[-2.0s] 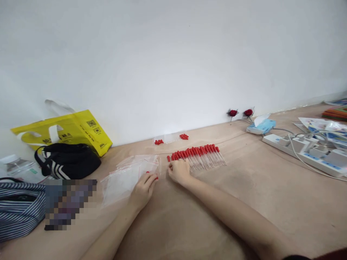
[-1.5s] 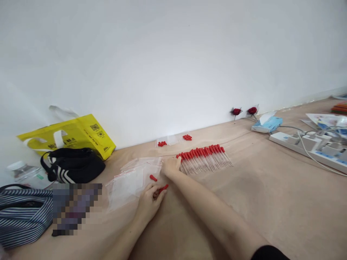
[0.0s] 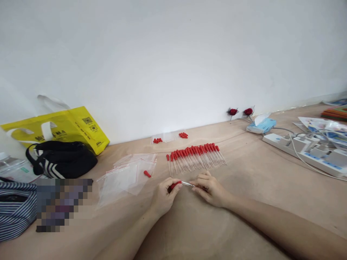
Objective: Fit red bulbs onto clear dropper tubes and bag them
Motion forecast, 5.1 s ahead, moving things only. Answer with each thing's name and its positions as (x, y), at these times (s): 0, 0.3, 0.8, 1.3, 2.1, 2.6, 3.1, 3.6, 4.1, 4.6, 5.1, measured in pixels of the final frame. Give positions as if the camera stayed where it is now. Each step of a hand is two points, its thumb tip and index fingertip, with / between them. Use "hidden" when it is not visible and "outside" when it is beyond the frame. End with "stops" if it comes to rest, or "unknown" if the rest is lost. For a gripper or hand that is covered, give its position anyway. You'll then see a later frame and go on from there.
red rubber bulb: (176, 185) (177, 189) (181, 194) (180, 195) (173, 174) (168, 156) stops
clear dropper tube: (188, 184) (188, 188) (191, 192) (189, 193) (183, 185) (171, 169) stops
red rubber bulb: (147, 174) (147, 174) (147, 174) (147, 174) (147, 174) (147, 174) (146, 171) (145, 173) (157, 168) (165, 175) (182, 184)
left hand: (180, 185)/(183, 185) (182, 189)/(185, 191) (186, 195)/(189, 199) (186, 195)/(187, 201) (181, 173)/(179, 176) (174, 160)/(172, 161) (151, 172)/(148, 172) (146, 170)/(144, 173) (159, 169)/(158, 168) (167, 174)/(167, 174) (187, 185)/(184, 183)
right hand: (194, 189)/(189, 187) (195, 192)/(192, 194) (197, 193)/(192, 195) (194, 192)/(193, 198) (187, 188)/(183, 190) (200, 177)/(195, 174) (198, 180)/(194, 179) (198, 181)/(195, 182) (198, 181)/(195, 183) (194, 181)/(191, 182) (203, 162)/(196, 168)

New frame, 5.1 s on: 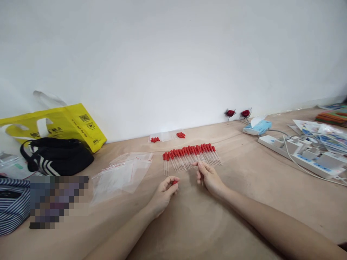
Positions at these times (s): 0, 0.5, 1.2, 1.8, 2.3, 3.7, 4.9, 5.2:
red rubber bulb: (175, 183) (174, 184) (172, 185) (170, 188) (173, 192) (164, 153) (163, 158) (163, 158)
clear dropper tube: (194, 165) (185, 181) (184, 183) (182, 187) (183, 191) (165, 168) stops
left hand: (182, 184)/(179, 182) (175, 189)/(170, 189) (175, 187)/(177, 186) (177, 187)/(179, 188) (178, 192)/(181, 194) (168, 155)/(160, 149) (147, 180)/(148, 172) (138, 179)/(140, 177)
right hand: (198, 162)/(192, 168) (190, 184)/(186, 184) (189, 186)/(184, 185) (186, 192)/(182, 194) (188, 192)/(184, 193) (187, 187)/(183, 184) (191, 195)/(182, 184) (191, 195)/(183, 184)

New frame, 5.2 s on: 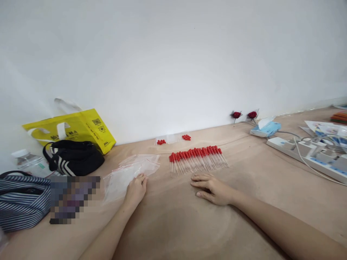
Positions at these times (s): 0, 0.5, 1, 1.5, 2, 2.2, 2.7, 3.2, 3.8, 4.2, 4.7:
clear zip bag: (145, 170) (183, 194) (191, 200) (191, 197) (195, 196) (197, 194) stops
dropper with red bulb: hidden hidden hidden hidden hidden hidden (203, 154) (215, 171) (196, 196) stops
left hand: (146, 179)/(147, 177) (177, 204)/(186, 198) (190, 211)/(190, 190) (189, 210)/(189, 187) (186, 207)/(188, 189) (186, 206)/(188, 189) unknown
right hand: (198, 196)/(190, 185) (201, 197)/(195, 184) (210, 208)/(202, 201) (214, 231)/(197, 213) (212, 198)/(207, 196) (203, 160)/(204, 159) (202, 152)/(203, 146) (215, 167)/(219, 161) (203, 195)/(204, 194) (212, 170)/(211, 172) (205, 154)/(205, 152)

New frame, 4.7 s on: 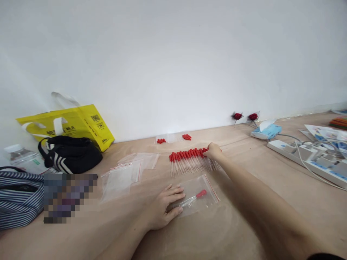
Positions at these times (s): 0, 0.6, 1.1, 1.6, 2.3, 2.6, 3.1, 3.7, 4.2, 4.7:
dropper with red bulb: (209, 154) (223, 163) (208, 178) (195, 194) stops
dropper with red bulb: hidden hidden hidden hidden (208, 155) (210, 153) (218, 167) (197, 190) stops
left hand: (182, 210)/(188, 197) (182, 210)/(188, 194) (181, 210)/(185, 188) (183, 210)/(188, 191) (182, 207)/(188, 195) (182, 208)/(189, 196) (182, 209)/(187, 190) (181, 209)/(184, 188) (182, 210)/(187, 193) (182, 210)/(188, 194)
right hand: (205, 155)/(205, 153) (223, 158)/(224, 156) (210, 176)/(213, 172) (206, 188)/(204, 195) (206, 153)/(207, 153) (207, 149)/(208, 147) (219, 163)/(221, 162) (202, 185)/(206, 187) (212, 152)/(213, 154) (212, 152)/(213, 156)

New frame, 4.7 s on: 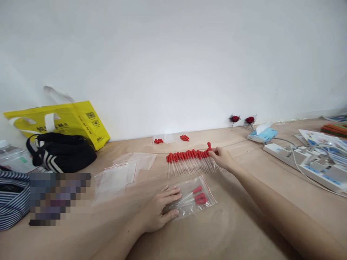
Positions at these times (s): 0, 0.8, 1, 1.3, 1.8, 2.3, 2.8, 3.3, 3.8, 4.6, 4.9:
dropper with red bulb: (211, 153) (203, 180) (196, 187) (191, 191) stops
dropper with red bulb: hidden hidden hidden hidden hidden (203, 155) (223, 159) (213, 171) (216, 173) (191, 189) (190, 190)
left hand: (178, 213)/(185, 196) (177, 212)/(180, 188) (177, 212)/(180, 187) (178, 212)/(183, 192) (178, 212)/(183, 193) (178, 212)/(183, 193) (178, 210)/(184, 195) (177, 211)/(185, 197) (178, 211)/(182, 190) stops
right hand: (210, 154)/(211, 158) (205, 177)/(206, 177) (200, 182)/(204, 182) (204, 174)/(205, 179) (198, 154)/(200, 151) (199, 151)/(198, 149) (224, 153)/(224, 155) (217, 166)/(218, 165) (219, 166)/(220, 165) (199, 188)/(203, 188) (199, 185)/(206, 189)

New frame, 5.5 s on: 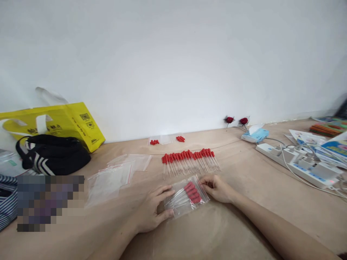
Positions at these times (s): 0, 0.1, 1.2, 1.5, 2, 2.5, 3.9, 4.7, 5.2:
clear zip bag: (188, 196) (188, 196) (146, 173) (146, 169) stops
dropper with red bulb: (191, 202) (190, 202) (152, 169) stops
dropper with red bulb: (189, 199) (189, 199) (149, 169) stops
dropper with red bulb: (188, 196) (188, 196) (147, 169) stops
dropper with red bulb: (187, 193) (186, 193) (144, 168) stops
dropper with red bulb: (184, 190) (184, 190) (141, 169) stops
clear zip bag: hidden hidden (103, 184) (103, 184) (106, 179) (191, 203) hidden (193, 198) (192, 197)
dropper with red bulb: hidden hidden hidden hidden hidden hidden hidden (198, 155) (214, 172)
left hand: (171, 211)/(176, 192) (174, 200)/(176, 193) (141, 161)/(137, 162) (131, 162)/(129, 158) (108, 183)/(106, 182) (181, 213)/(190, 194) unknown
right hand: (203, 187)/(198, 191) (203, 188)/(197, 192) (202, 188)/(199, 190) (202, 189)/(199, 191) (201, 190)/(200, 193) (204, 182)/(205, 186) (202, 175)/(204, 179) (197, 143)/(197, 149) (219, 160)/(221, 166)

